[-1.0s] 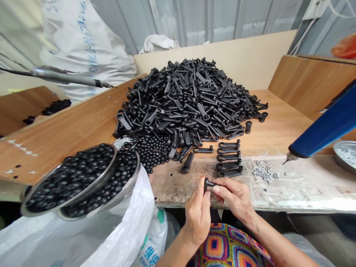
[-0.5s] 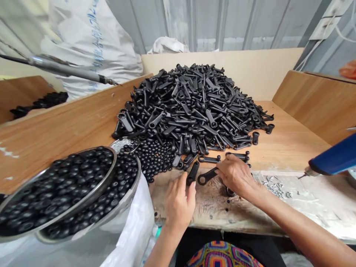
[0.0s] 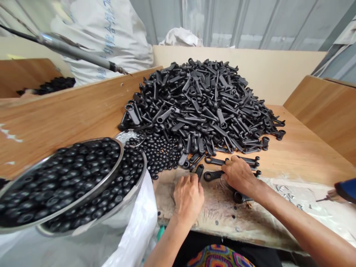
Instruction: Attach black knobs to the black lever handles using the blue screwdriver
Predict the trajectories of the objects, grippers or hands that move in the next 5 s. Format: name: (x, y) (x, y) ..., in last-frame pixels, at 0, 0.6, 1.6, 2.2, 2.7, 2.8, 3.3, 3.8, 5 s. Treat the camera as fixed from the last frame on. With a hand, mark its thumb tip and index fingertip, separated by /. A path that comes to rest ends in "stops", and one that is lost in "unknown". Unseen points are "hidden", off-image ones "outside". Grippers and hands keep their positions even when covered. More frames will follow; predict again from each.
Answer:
black lever handle: (199, 173) (183, 231) (170, 250) (248, 220) (264, 233) (268, 235) (277, 244) (222, 212) (163, 228)
small black knob: hidden hidden hidden (258, 217) (268, 222) (269, 224) (265, 230) hidden hidden
left hand: (196, 184)/(196, 181) (185, 239)/(194, 218) (183, 240)/(190, 228) (243, 223)/(232, 197) (247, 233)/(247, 206) (249, 237)/(253, 211) (253, 245)/(264, 226) (217, 199)/(215, 189) (169, 211)/(183, 215)
right hand: (225, 173)/(226, 174) (205, 168)/(207, 171) (168, 181)/(166, 182) (267, 220)/(255, 213) (275, 220)/(264, 217) (275, 220)/(265, 219) (273, 229)/(263, 231) (232, 204)/(230, 208) (177, 237)/(178, 252)

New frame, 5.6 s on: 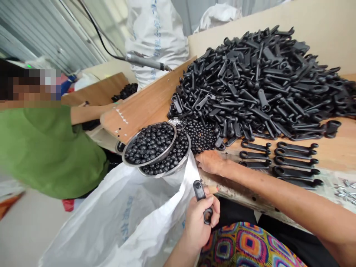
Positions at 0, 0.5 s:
black lever handle: (202, 201) (238, 192)
left hand: (211, 196)/(214, 193) (264, 198)/(250, 182)
right hand: (201, 164)/(200, 166) (272, 209)/(260, 200)

